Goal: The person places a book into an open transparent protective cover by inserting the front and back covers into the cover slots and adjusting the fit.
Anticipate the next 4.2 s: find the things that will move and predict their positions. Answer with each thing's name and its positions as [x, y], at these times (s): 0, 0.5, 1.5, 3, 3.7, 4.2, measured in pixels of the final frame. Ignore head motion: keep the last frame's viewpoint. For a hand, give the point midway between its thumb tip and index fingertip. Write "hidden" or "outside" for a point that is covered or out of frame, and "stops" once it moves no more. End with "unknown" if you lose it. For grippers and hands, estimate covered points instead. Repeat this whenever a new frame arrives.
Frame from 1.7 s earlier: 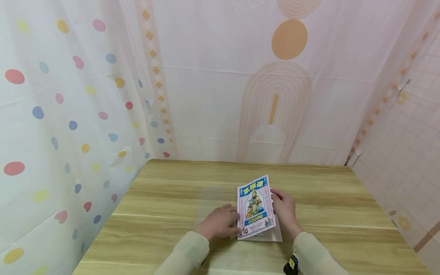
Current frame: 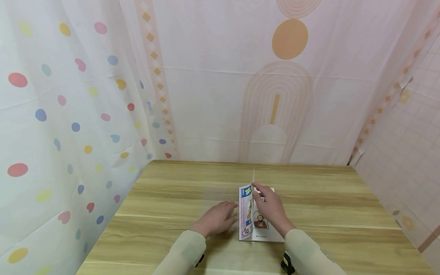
left hand: [228, 210] [231, 202] [226, 211] [212, 210] stops
right hand: [242, 186] [238, 189] [230, 199] [225, 206] unknown

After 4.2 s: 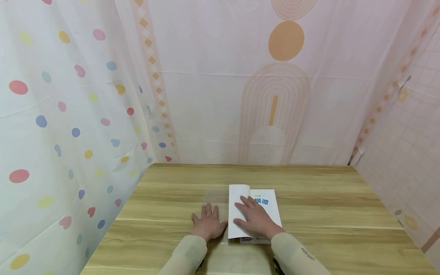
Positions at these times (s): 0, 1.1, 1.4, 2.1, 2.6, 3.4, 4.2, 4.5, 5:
transparent plastic book cover: [224, 214] [224, 214] [224, 213] [224, 213] [222, 212] [218, 209] [216, 209] stops

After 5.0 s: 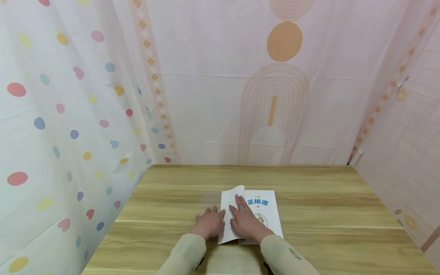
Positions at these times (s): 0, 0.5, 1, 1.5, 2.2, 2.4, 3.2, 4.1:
left hand: [214, 216] [213, 215] [209, 211] [208, 212] [207, 211] [207, 210] [207, 211] [211, 213]

